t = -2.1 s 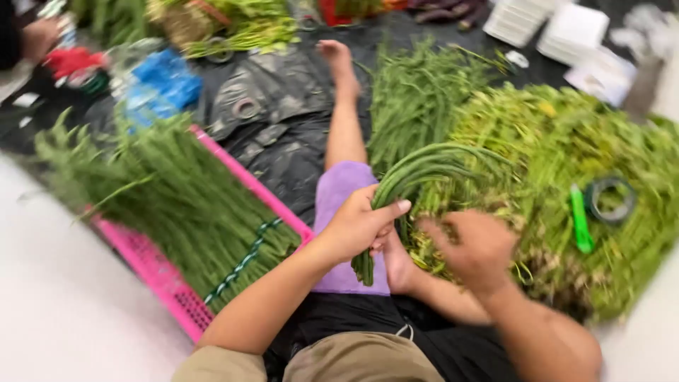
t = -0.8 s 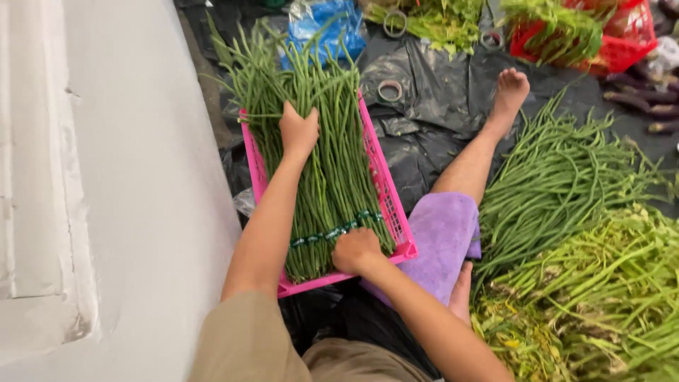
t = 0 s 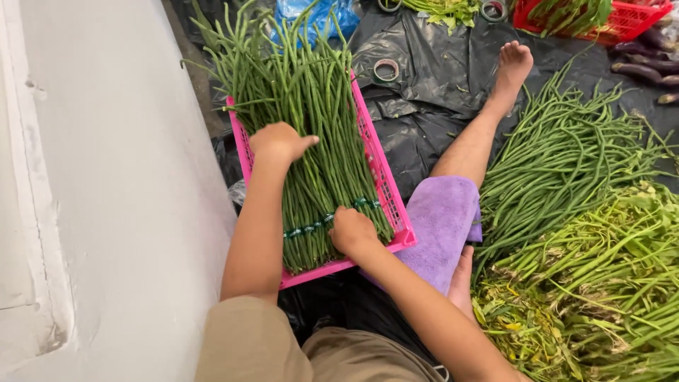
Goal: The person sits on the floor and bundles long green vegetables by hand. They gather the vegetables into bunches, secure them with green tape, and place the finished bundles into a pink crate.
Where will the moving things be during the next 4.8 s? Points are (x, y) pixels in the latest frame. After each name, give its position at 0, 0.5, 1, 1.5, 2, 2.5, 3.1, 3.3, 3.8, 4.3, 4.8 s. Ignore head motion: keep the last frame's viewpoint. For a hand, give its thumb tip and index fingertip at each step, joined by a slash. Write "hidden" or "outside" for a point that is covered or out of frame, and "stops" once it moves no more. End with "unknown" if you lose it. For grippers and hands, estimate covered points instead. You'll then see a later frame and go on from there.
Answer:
left hand: (317, 140)/(284, 142) (317, 142)/(303, 150) (298, 106)/(296, 120) (299, 132)/(292, 149) (312, 142)/(305, 161) (319, 193)/(309, 198) (329, 213)/(322, 221) (325, 213)/(319, 220) (325, 185)/(307, 189) (358, 184)/(348, 186) (511, 245)/(496, 231)
right hand: (334, 231)/(346, 217) (333, 236)/(346, 218) (333, 238)/(345, 219) (334, 239)/(337, 231) (334, 237)/(339, 236) (364, 209)/(355, 200) (350, 237)/(359, 232) (337, 239)/(355, 231) (335, 252)/(358, 255) (352, 262)/(368, 267) (540, 334)/(540, 326)

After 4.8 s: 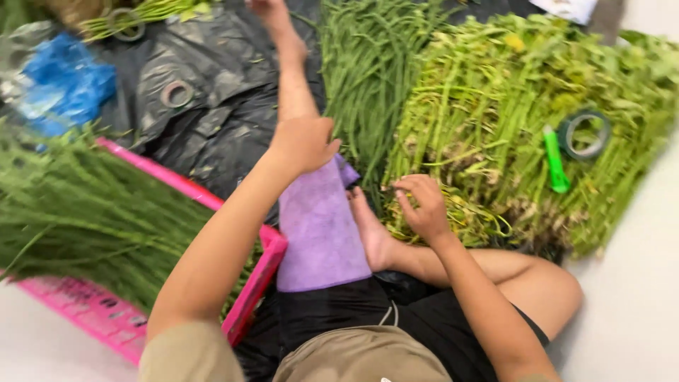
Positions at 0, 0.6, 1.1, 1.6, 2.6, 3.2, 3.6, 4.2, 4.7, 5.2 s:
left hand: (334, 143)/(320, 140) (373, 174)/(368, 180) (362, 161)/(365, 169) (374, 167)/(375, 176) (367, 155)/(374, 153) (374, 174)/(376, 179) (360, 162)/(365, 165) (355, 162)/(362, 157) (366, 163)/(369, 169) (353, 155)/(357, 158)
right hand: (398, 192)/(395, 186) (420, 209)/(414, 207) (372, 200)/(377, 203) (379, 155)/(381, 157) (374, 183)/(377, 186) (382, 162)/(386, 159) (391, 175)/(389, 170) (387, 174)/(395, 176) (395, 169)/(401, 166) (374, 167)/(370, 166)

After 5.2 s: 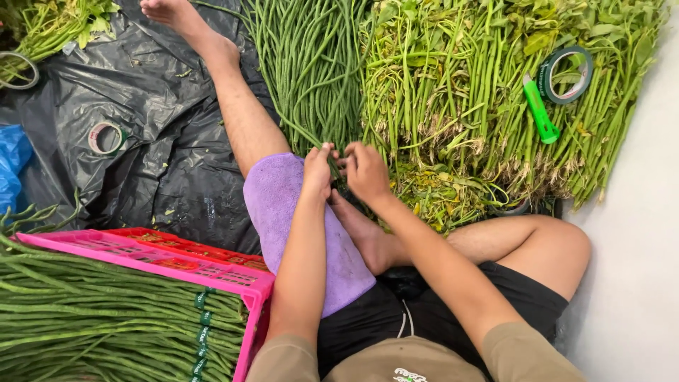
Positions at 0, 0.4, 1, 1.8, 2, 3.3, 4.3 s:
untied bunch of long beans: (311, 125) (304, 124) (300, 120) (334, 117) (336, 117) (373, 112) (373, 115)
green utility knife: (540, 109) (540, 109) (540, 109) (540, 109) (540, 109) (549, 105) (465, 184)
left hand: (324, 144)/(330, 145) (318, 141)/(324, 141) (308, 136)/(314, 133) (356, 142)/(358, 136) (360, 145)/(363, 136) (409, 174)/(411, 168) (398, 170)/(397, 165)
right hand: (351, 154)/(346, 154) (364, 122)/(352, 112) (339, 121)/(347, 120) (366, 162)/(365, 164) (376, 164)/(372, 165) (541, 114)/(552, 101) (454, 182)/(448, 173)

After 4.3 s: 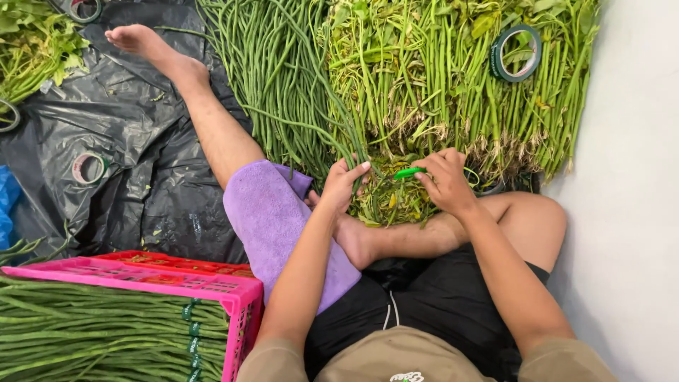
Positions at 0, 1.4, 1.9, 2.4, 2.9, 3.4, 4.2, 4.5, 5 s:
untied bunch of long beans: (334, 117) (329, 122) (328, 122) (325, 127) (325, 130) (325, 132) stops
green utility knife: (422, 171) (417, 168) (428, 166) (405, 184) (384, 184) (380, 188) (384, 185) (393, 185) (417, 197)
right hand: (415, 170)/(410, 162) (412, 166)/(411, 161) (430, 165)/(423, 162) (405, 185)/(393, 169) (385, 186)/(384, 160) (380, 188)/(385, 161) (384, 184)/(389, 162) (396, 171)/(403, 151) (413, 199)/(410, 193)

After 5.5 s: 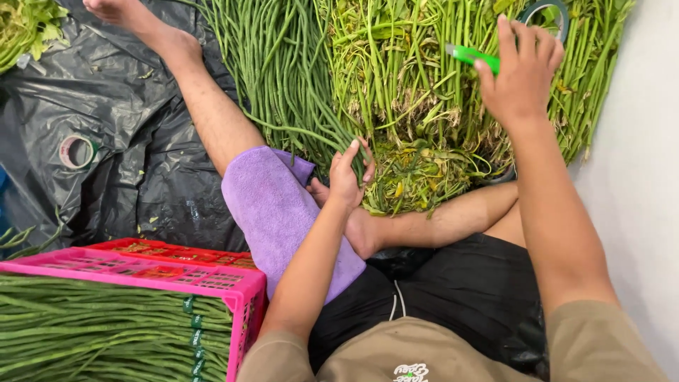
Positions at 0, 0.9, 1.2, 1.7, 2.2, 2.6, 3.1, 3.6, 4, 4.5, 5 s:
untied bunch of long beans: (323, 115) (318, 115) (317, 110) (327, 101) (330, 98) (329, 105) (333, 105) (331, 104) (336, 102) (327, 99) (319, 111)
left hand: (354, 143)/(364, 145) (355, 140)/(366, 128) (358, 140)/(362, 124) (365, 136)/(369, 118) (366, 137)/(368, 119) (362, 139)/(361, 120) (366, 139)/(366, 119) (363, 139)/(370, 126) (372, 139)/(378, 132) (361, 138)/(361, 124) (356, 137)/(355, 124)
right hand: (481, 57)/(502, 17) (372, 159)/(373, 165) (375, 166)/(380, 170) (369, 162)/(370, 167) (373, 162)/(369, 167) (374, 164)/(366, 164) (375, 167)/(369, 168) (379, 163)/(372, 159) (371, 167)/(369, 175) (374, 168)/(368, 170) (374, 169)/(368, 167)

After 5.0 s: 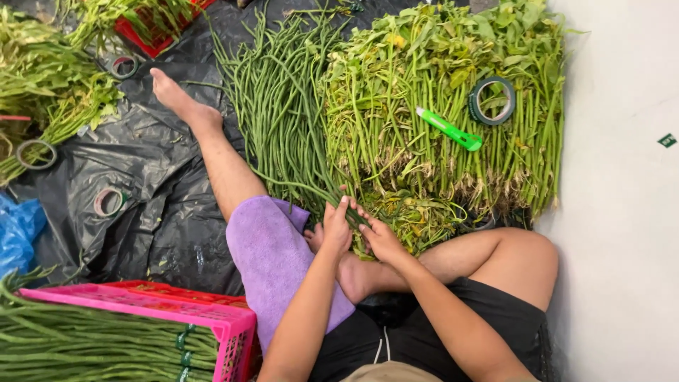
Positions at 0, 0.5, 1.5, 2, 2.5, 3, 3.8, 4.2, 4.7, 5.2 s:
untied bunch of long beans: (316, 175) (305, 173) (292, 180) (294, 177) (304, 174) (313, 179) (403, 186) (481, 94) (408, 149) (439, 90)
left hand: (346, 197)/(345, 186) (339, 194)/(342, 184) (310, 192)/(308, 178) (316, 193)/(321, 184) (328, 196)/(338, 188) (328, 192)/(335, 192) (291, 122)/(302, 126) (371, 114)/(337, 69) (424, 157)/(428, 152) (422, 85)/(430, 87)
right hand: (361, 226)/(357, 225) (350, 218)/(354, 229) (338, 215)/(325, 211) (337, 201)/(328, 214) (337, 220)/(332, 226) (350, 237)/(354, 245) (513, 225)/(494, 234) (524, 174)/(501, 152) (423, 192)/(420, 197) (442, 156)/(429, 157)

